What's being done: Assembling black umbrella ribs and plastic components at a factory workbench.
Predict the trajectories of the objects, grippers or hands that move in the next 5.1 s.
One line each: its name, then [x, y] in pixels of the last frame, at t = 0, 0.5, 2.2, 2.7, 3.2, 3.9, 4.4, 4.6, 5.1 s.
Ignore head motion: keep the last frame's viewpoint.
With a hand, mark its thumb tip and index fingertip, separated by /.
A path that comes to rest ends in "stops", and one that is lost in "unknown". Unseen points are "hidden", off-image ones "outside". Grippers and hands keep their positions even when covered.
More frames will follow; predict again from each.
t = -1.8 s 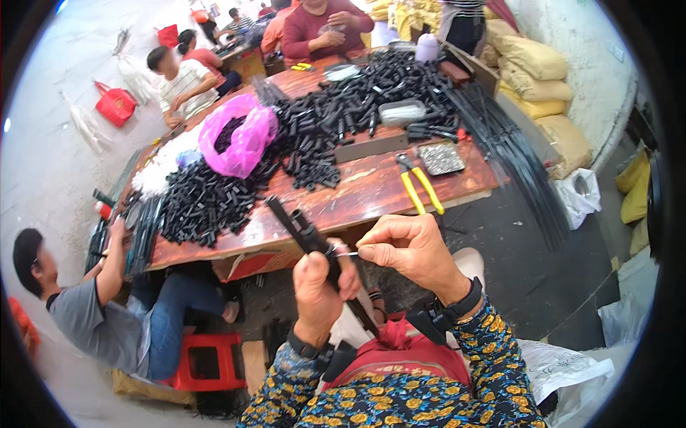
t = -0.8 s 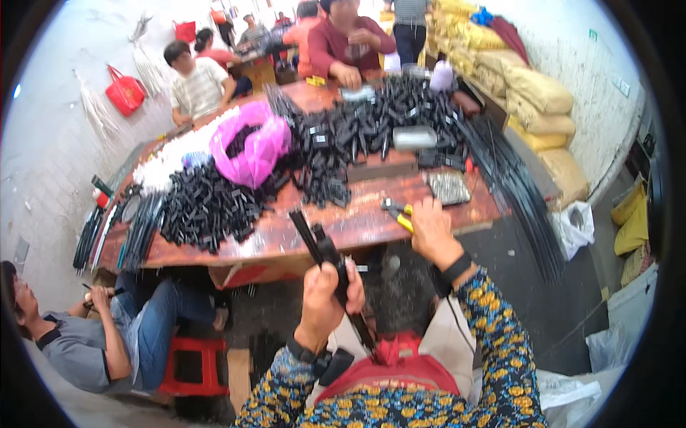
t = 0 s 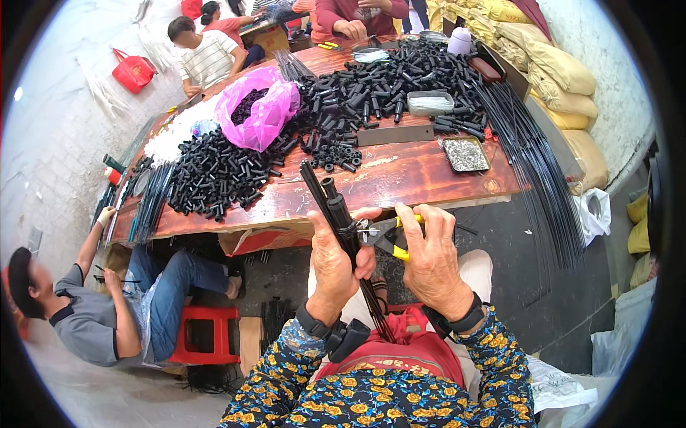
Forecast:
bundle of black umbrella ribs with plastic runner: [349, 246] [354, 246] [363, 257] [360, 256] [365, 257] [360, 254] [356, 259] [357, 257] [347, 254]
yellow-handled cutting pliers: [394, 236] [405, 234] [420, 256] [416, 259] [419, 271] [416, 253] [415, 254] [417, 246] [400, 244]
left hand: [305, 215]/[375, 213] [312, 216]/[381, 213] [401, 272]/[396, 240] [396, 272]/[393, 236] [400, 279]/[399, 241] [313, 223]/[396, 232] [312, 224]/[392, 232] [316, 223]/[394, 229] [303, 216]/[375, 216]
right hand: [414, 247]/[402, 205] [424, 230]/[417, 194] [431, 296]/[424, 256] [439, 291]/[431, 244] [440, 295]/[441, 262] [448, 266]/[435, 216] [445, 263]/[448, 245] [451, 247]/[454, 229] [425, 248]/[429, 237]

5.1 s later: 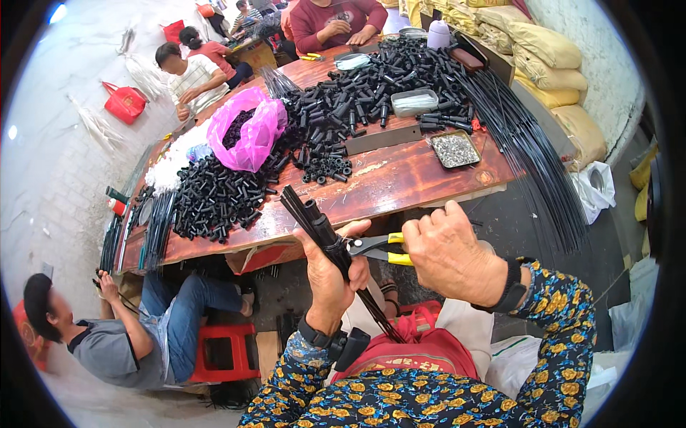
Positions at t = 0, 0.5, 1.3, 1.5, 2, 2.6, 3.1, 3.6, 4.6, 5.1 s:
bundle of black umbrella ribs with plastic runner: [342, 263] [339, 260] [335, 264] [338, 264] [339, 267] [352, 266] [360, 276] [370, 274] [362, 272] [355, 258]
yellow-handled cutting pliers: [390, 248] [383, 235] [378, 246] [381, 248] [398, 230] [415, 247] [427, 286] [436, 287] [427, 263] [405, 245]
left hand: [295, 232]/[366, 223] [300, 248]/[346, 208] [310, 240]/[350, 221] [310, 243]/[350, 222] [346, 273]/[346, 210] [379, 264]/[380, 232] [389, 293]/[389, 240] [394, 292]/[396, 234] [329, 262]/[397, 235] [308, 230]/[380, 221]
right hand: [418, 249]/[421, 238] [417, 245]/[402, 207] [406, 254]/[396, 215] [408, 254]/[401, 223] [423, 231]/[404, 205] [447, 267]/[425, 212] [448, 327]/[431, 323] [449, 325]/[440, 305] [460, 285]/[460, 263] [425, 259]/[422, 220]

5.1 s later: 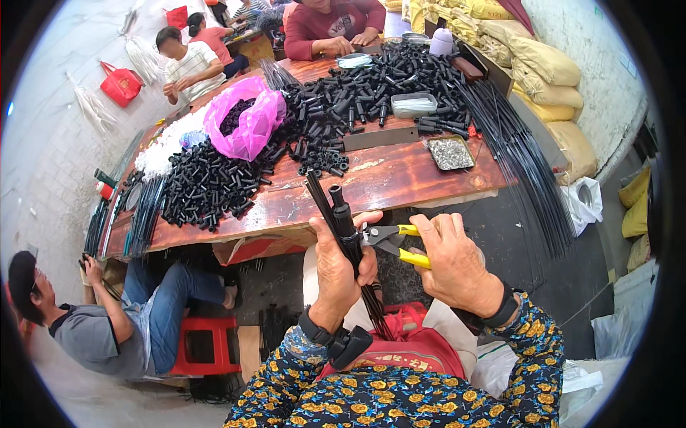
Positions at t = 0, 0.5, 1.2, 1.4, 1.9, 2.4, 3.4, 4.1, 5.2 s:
yellow-handled cutting pliers: [401, 242] [401, 239] [454, 164] [465, 136] [438, 148] [438, 143] [495, 138] [400, 228] [420, 228]
left hand: [308, 220]/[377, 217] [306, 222]/[375, 216] [300, 220]/[363, 207] [308, 215]/[370, 207] [320, 210]/[373, 211] [321, 211]/[376, 210] [316, 216]/[377, 208] [390, 242]/[357, 194] [380, 247]/[355, 198]
right hand: [420, 256]/[419, 218] [421, 244]/[425, 212] [455, 191]/[456, 183] [469, 154]/[466, 150] [450, 155]/[452, 154] [450, 151]/[448, 149] [470, 158]/[465, 146] [405, 242]/[399, 220] [396, 248]/[397, 227]

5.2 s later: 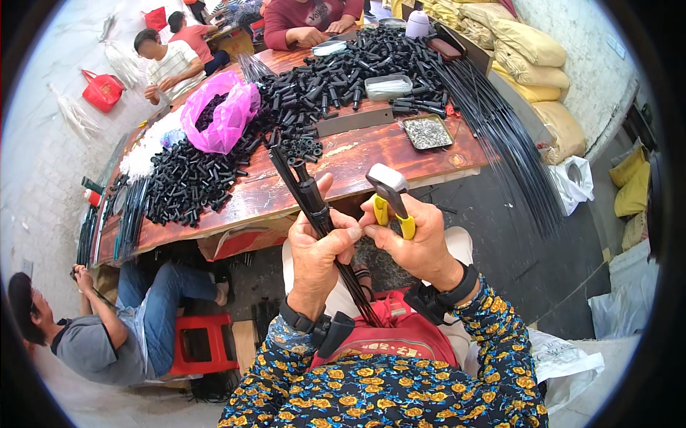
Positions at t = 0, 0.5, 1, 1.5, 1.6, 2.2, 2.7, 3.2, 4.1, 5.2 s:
bundle of black umbrella ribs with plastic runner: [327, 235] [326, 232] [328, 233] [328, 235] [329, 235] [330, 234] [330, 235] [331, 234] [330, 236] [309, 240]
yellow-handled cutting pliers: [394, 209] [366, 228] [353, 190] [346, 190] [345, 191] [352, 182] [361, 174] [367, 172] [348, 201] [358, 228]
left hand: [353, 230]/[327, 182] [354, 225]/[333, 182] [276, 211]/[339, 193] [283, 207]/[342, 194] [284, 208]/[344, 195] [287, 205]/[345, 194] [285, 206]/[347, 193] [284, 205]/[345, 192] [285, 206]/[346, 196] [257, 215]/[337, 205]
right hand: [371, 231]/[370, 208] [368, 227]/[363, 207] [342, 210]/[341, 193] [342, 212]/[338, 192] [343, 211]/[339, 192] [346, 212]/[341, 193] [343, 212]/[342, 197] [346, 211]/[347, 193] [350, 217]/[349, 192] [389, 233]/[389, 215]

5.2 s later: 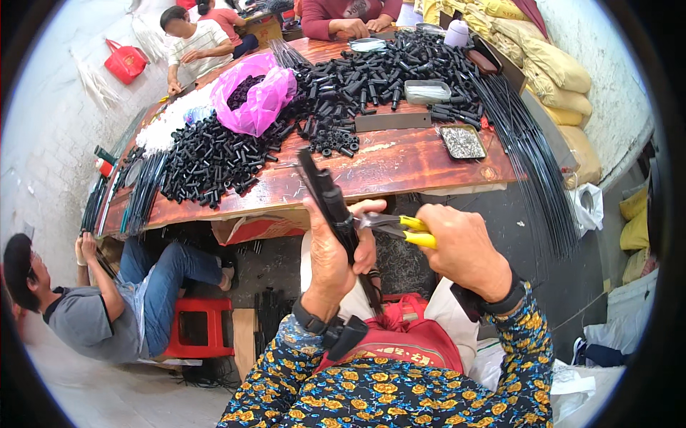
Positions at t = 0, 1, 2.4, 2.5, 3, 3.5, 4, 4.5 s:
bundle of black umbrella ribs with plastic runner: [346, 235] [344, 236] [339, 232] [327, 228] [253, 217] [445, 266] [391, 241] [405, 221]
yellow-handled cutting pliers: [404, 228] [398, 222] [410, 158] [419, 169] stops
left hand: [295, 203]/[376, 202] [298, 203]/[372, 197] [338, 193]/[352, 173] [336, 182]/[337, 166] [143, 174]/[158, 139] [390, 287]/[396, 306] [410, 203]/[392, 160] [419, 188]/[401, 151]
right hand: [423, 237]/[426, 218] [420, 225]/[419, 202] [411, 175]/[423, 161] [400, 212]/[410, 211] [381, 311]/[377, 294] [428, 261]/[421, 264] [380, 295]/[391, 290] [421, 142]/[411, 121]

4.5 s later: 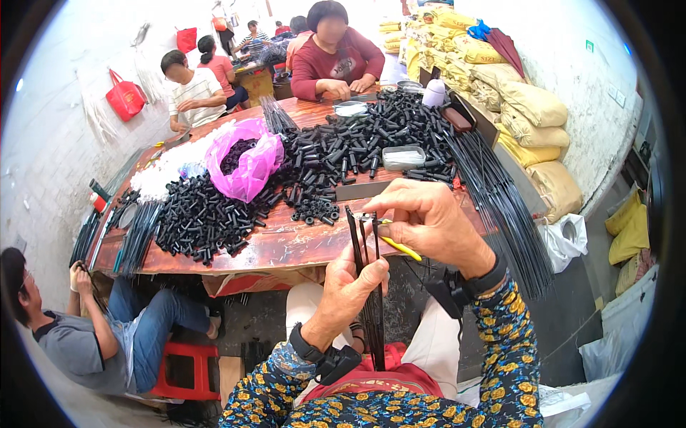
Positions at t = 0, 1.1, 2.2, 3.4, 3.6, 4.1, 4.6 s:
bundle of black umbrella ribs with plastic runner: [372, 289] [376, 291] [361, 285] [363, 263] [365, 261] [368, 264] [371, 272]
small black plastic ring: hidden hidden hidden [307, 222] [306, 223] [306, 237] [306, 186]
left hand: [383, 261]/[371, 225] [349, 241]/[377, 251] [344, 220]/[351, 209] [300, 235]/[299, 225] [308, 227]/[305, 220] [313, 239]/[306, 236] [307, 194]/[306, 188]
right hand: [385, 223]/[376, 205] [372, 237]/[370, 236] [353, 224]/[351, 226] [359, 198]/[351, 202] [362, 198]/[355, 203] [367, 200]/[360, 206] [361, 212]/[355, 216]

